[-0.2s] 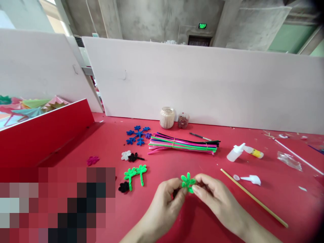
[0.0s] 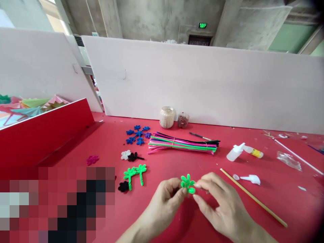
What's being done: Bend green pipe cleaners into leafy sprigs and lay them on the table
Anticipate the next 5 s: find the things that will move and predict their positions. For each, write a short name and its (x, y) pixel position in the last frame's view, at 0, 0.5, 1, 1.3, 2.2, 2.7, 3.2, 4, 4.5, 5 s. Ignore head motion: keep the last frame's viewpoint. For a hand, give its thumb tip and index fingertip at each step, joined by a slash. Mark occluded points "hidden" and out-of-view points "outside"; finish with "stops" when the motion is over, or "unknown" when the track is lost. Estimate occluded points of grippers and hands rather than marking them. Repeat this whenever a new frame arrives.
green pipe cleaner sprig: (188, 185) (190, 186) (184, 179) (179, 175) (186, 181) (185, 180) (183, 178) (181, 179) (183, 180) (183, 182)
left hand: (190, 187)/(191, 198) (192, 191)/(193, 204) (186, 185)/(188, 195) (182, 178)/(180, 191) (186, 184)/(186, 198) (185, 183)/(185, 197) (187, 181)/(190, 190) (184, 182)/(190, 187) (184, 181)/(193, 188) (187, 186)/(189, 192)
right hand: (199, 195)/(195, 188) (197, 195)/(193, 200) (188, 183)/(192, 191) (188, 175)/(187, 185) (187, 179)/(188, 187) (188, 179)/(187, 186) (188, 180)/(188, 188) (188, 180)/(189, 190) stops

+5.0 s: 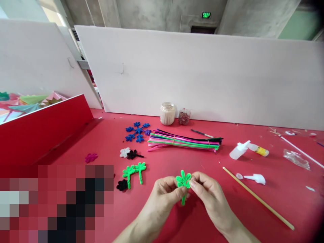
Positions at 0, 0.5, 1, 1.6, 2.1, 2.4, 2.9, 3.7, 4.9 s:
green pipe cleaner sprig: (184, 182) (181, 180) (178, 178) (179, 181) (178, 179) (182, 179) (185, 182) stops
left hand: (187, 187)/(190, 193) (182, 181)/(185, 191) (181, 180)/(181, 193) (181, 181)/(179, 194) (180, 178)/(183, 192) (184, 184)/(186, 187) (189, 186)/(184, 198) (186, 184)/(186, 194) (183, 181)/(187, 192)
right hand: (191, 180)/(192, 191) (189, 182)/(192, 193) (180, 193)/(183, 205) (180, 197)/(182, 208) (177, 192)/(181, 207) (181, 191)/(184, 207) (191, 180)/(187, 181) (188, 175)/(187, 185) (190, 179)/(192, 186)

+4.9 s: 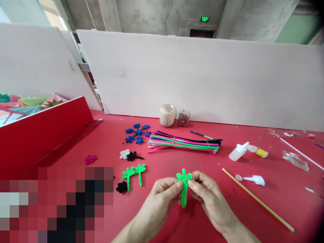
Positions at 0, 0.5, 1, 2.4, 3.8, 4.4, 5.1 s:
green pipe cleaner sprig: (184, 183) (184, 186) (177, 181) (179, 184) (186, 192) (178, 181) (180, 184)
left hand: (183, 183)/(186, 194) (185, 187)/(187, 200) (183, 184)/(181, 193) (186, 186)/(186, 194) (181, 191)/(186, 203) (181, 181)/(181, 190) (185, 184)/(185, 195)
right hand: (190, 181)/(192, 187) (189, 183)/(192, 190) (184, 195)/(193, 207) (188, 187)/(192, 199) (188, 188)/(190, 199) (190, 193)/(186, 183) (189, 185)/(189, 196)

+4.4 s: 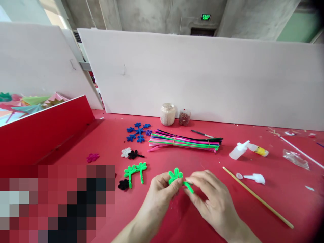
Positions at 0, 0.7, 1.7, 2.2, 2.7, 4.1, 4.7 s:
green pipe cleaner sprig: (179, 179) (181, 181) (184, 182) (185, 184) (180, 179) (177, 175) (180, 177)
left hand: (183, 179)/(182, 187) (186, 182)/(186, 192) (187, 185)/(186, 195) (188, 186)/(190, 196) (184, 181)/(186, 186) (183, 180)/(183, 182) (184, 183)/(188, 191)
right hand: (191, 190)/(187, 181) (189, 182)/(190, 193) (193, 191)/(192, 194) (192, 185)/(193, 196) (192, 188)/(188, 184) (184, 191)/(184, 181) (188, 187)/(189, 197)

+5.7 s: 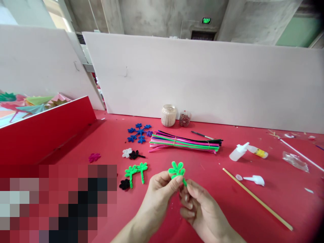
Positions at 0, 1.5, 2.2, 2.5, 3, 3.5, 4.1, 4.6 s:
green pipe cleaner sprig: (178, 172) (180, 183) (176, 181) (178, 180) (179, 181) (179, 183) (178, 184) (182, 171)
left hand: (182, 178)/(185, 189) (186, 185)/(185, 194) (186, 183)/(184, 192) (185, 181)/(185, 187) (185, 184)/(182, 192) (185, 187)/(184, 193) (183, 188)/(181, 191) (181, 180)/(186, 183)
right hand: (190, 185)/(189, 194) (194, 186)/(201, 199) (194, 188)/(189, 185) (194, 187)/(194, 194) (190, 188)/(198, 198) (190, 194)/(199, 208) (189, 195)/(198, 211) (188, 187)/(193, 201)

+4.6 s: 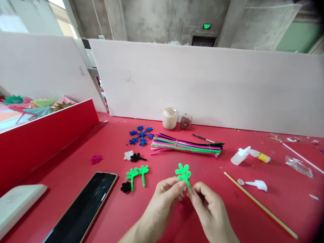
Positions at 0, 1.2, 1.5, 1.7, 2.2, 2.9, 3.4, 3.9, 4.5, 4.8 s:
green pipe cleaner sprig: (184, 174) (195, 181) (196, 184) (194, 186) (194, 186) (195, 186) (189, 188) (190, 185) (193, 187) (194, 190)
left hand: (183, 183)/(187, 187) (199, 198)/(197, 211) (194, 189)/(193, 196) (191, 188)/(191, 193) (189, 187)/(191, 195) (191, 188)/(193, 191) (187, 185)/(188, 191) (193, 193)/(197, 204) (190, 196)/(193, 200) (196, 193)/(196, 208)
right hand: (189, 191)/(194, 205) (195, 184)/(196, 192) (194, 187)/(195, 194) (193, 190)/(195, 199) (193, 187)/(187, 187) (194, 188)/(191, 195) (196, 186)/(197, 200) (199, 183)/(196, 189) (200, 183)/(200, 192) (200, 182)/(200, 193)

